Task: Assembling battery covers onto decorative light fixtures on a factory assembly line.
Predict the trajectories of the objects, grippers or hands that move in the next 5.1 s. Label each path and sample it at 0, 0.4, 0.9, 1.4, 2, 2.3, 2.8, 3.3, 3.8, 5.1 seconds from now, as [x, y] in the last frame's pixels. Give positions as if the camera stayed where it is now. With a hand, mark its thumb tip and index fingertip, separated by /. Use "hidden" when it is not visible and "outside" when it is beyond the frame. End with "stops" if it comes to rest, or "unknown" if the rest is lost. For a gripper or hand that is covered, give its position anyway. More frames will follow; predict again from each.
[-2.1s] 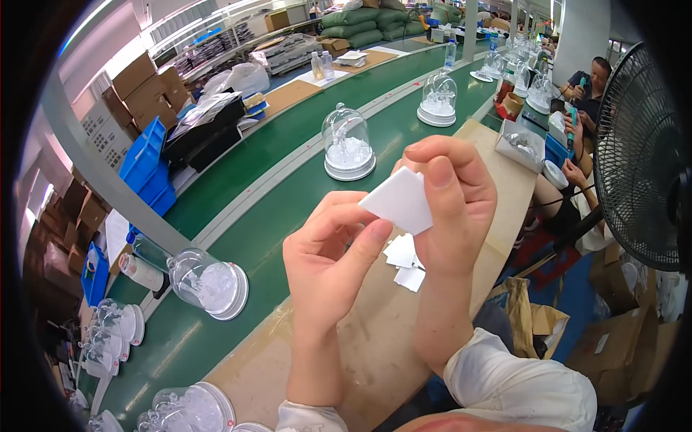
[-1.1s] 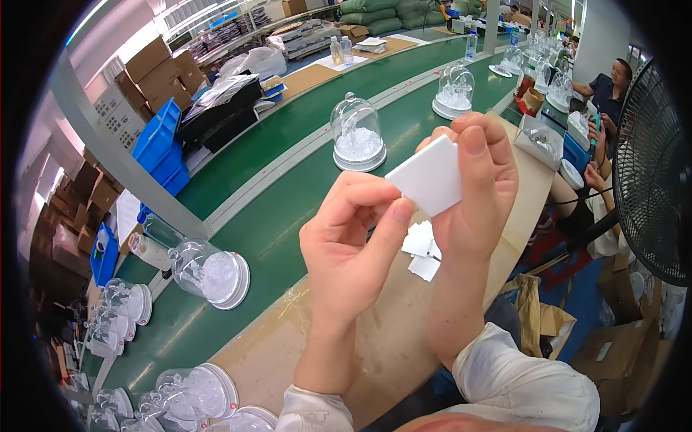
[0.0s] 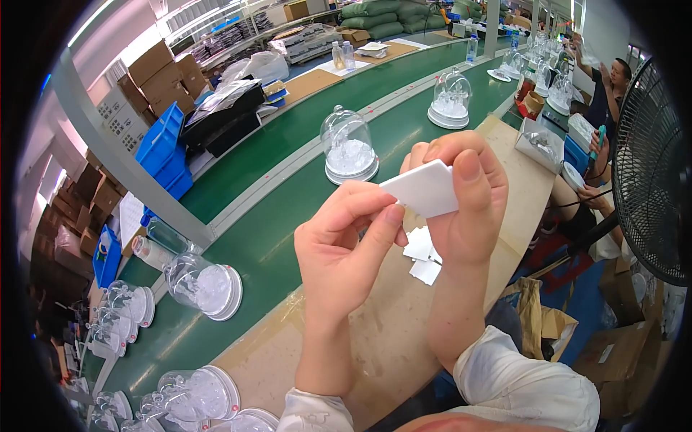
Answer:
white square battery cover: [423, 189] [400, 193] [393, 193] [384, 196] [411, 191] [417, 191] [388, 199] [425, 146] [393, 154] [347, 185]
clear dome light with white base: [348, 147] [348, 147] [348, 147] [348, 147] [348, 147] [348, 147] [348, 147] [348, 147] [308, 176] [233, 187]
left hand: [396, 212]/[397, 196] [386, 206]/[387, 193] [382, 205]/[384, 190] [381, 202]/[382, 190] [395, 211]/[393, 191] [395, 213]/[393, 199] [371, 202]/[373, 188] [339, 194]/[339, 176] [326, 182]/[262, 172] [201, 232]/[224, 193]
right hand: [466, 160]/[433, 160] [439, 175]/[412, 170] [430, 186]/[403, 173] [395, 195]/[394, 177] [451, 167]/[429, 160] [458, 163]/[435, 158] [403, 211]/[395, 178] [421, 156]/[399, 145] [400, 164]/[394, 159] [362, 199]/[370, 132]

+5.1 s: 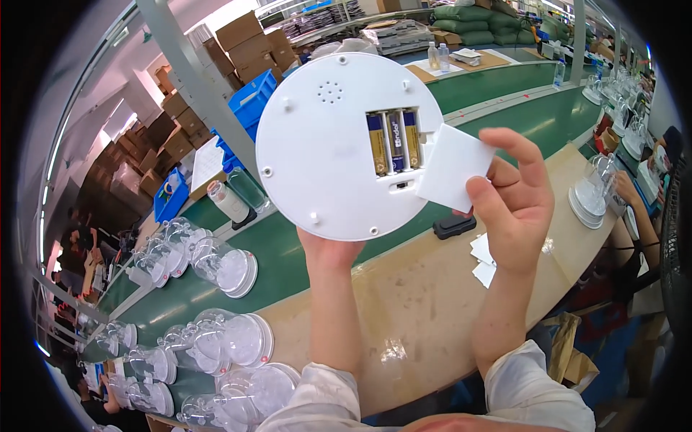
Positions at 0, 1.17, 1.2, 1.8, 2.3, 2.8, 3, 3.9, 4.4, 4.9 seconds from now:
white square battery cover: [454, 167] [453, 178] [453, 177] [447, 176] [448, 179] [448, 178] [450, 179] [461, 182] [470, 190] [473, 179]
clear dome light with white base: [350, 147] [383, 162] [385, 161] [381, 162] [378, 161] [380, 163] [383, 164] [392, 162] [406, 172] [403, 164]
left hand: [296, 184]/[328, 154] [331, 179]/[362, 154] [330, 179]/[362, 154] [324, 180]/[355, 157] [317, 181]/[353, 157] [324, 189]/[349, 166] [325, 190]/[348, 164] [328, 196]/[343, 161] [341, 196]/[353, 164] [339, 191]/[356, 161]
right hand: [465, 182]/[479, 130] [467, 190]/[488, 139] [467, 189]/[487, 138] [460, 187]/[479, 139] [461, 187]/[480, 138] [461, 187]/[481, 139] [462, 188]/[481, 142] [463, 190]/[486, 139] [489, 187]/[465, 113] [453, 209]/[465, 109]

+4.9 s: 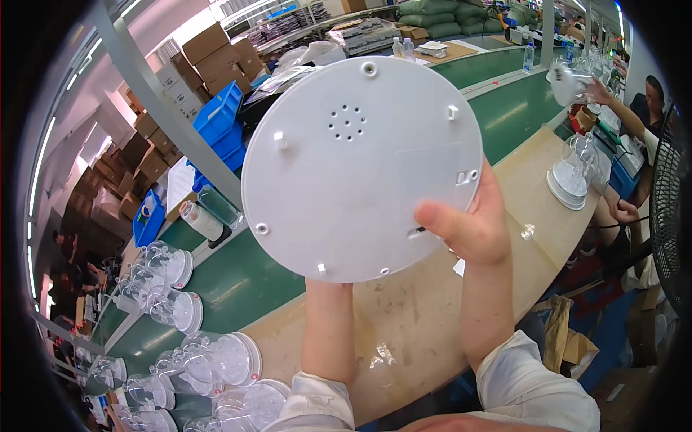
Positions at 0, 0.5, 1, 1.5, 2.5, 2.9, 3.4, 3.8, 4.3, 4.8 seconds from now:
clear dome light with white base: [362, 170] [317, 153] [340, 187] [328, 205] stops
white square battery cover: hidden hidden hidden hidden [463, 259] [452, 278] [470, 258] [438, 224] [410, 186] [385, 203]
left hand: [303, 203]/[320, 169] [277, 173]/[305, 146] [357, 187]/[295, 177] [339, 183]/[285, 167] [470, 271]/[475, 243] [465, 289]/[461, 263] [448, 276]/[465, 217] [436, 247]/[443, 186] [390, 212]/[392, 158] [373, 203]/[374, 179]
right hand: [417, 214]/[425, 103] [475, 126]/[444, 106] [516, 127]/[478, 94] [576, 173]/[551, 177] [557, 413]/[541, 408] [567, 411]/[553, 399] [456, 279]/[454, 276] [462, 201]/[453, 167] [433, 193]/[433, 176] [406, 205]/[408, 195]

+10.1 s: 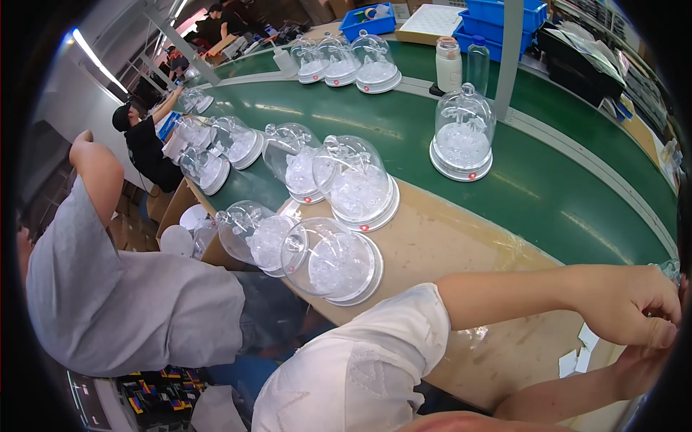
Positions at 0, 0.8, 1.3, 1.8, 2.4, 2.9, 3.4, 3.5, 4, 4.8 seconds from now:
white square battery cover: hidden hidden hidden [671, 278] [666, 301] [659, 286] [658, 271] [657, 268] [666, 281] [672, 294]

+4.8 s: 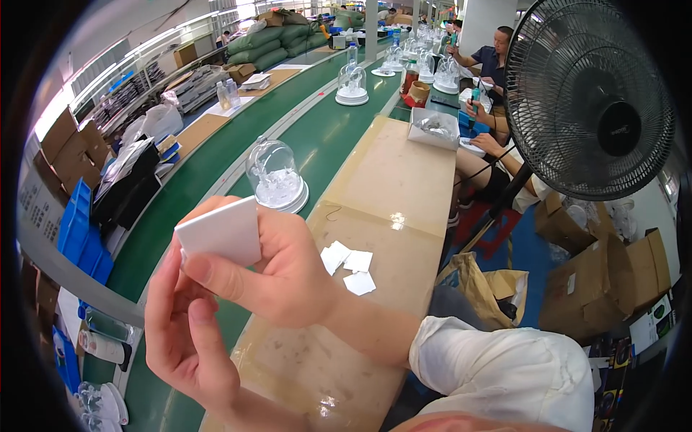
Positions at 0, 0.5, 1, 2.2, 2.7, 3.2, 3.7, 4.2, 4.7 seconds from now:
white square battery cover: [221, 234] [201, 271] [181, 293] [225, 295] [302, 158] [382, 143] [339, 201] [213, 233] [193, 225]
clear dome light with white base: [277, 177] [277, 177] [277, 177] [277, 177] [277, 177] [249, 210] [169, 228] [153, 234] [99, 269]
left hand: [197, 299]/[156, 249] [186, 307]/[167, 298] [152, 304]/[144, 295] [244, 305]/[168, 259] [250, 247]/[185, 203] [264, 213]/[201, 205] [161, 235]/[146, 247] [112, 286]/[144, 228] [116, 309]/[119, 255]
right hand: [193, 271]/[181, 243] [187, 285]/[178, 278] [196, 338]/[166, 254] [245, 337]/[186, 278] [348, 133]/[271, 112] [456, 120]/[359, 93] [397, 175]/[361, 180] [243, 225]/[232, 217] [214, 235]/[213, 242]

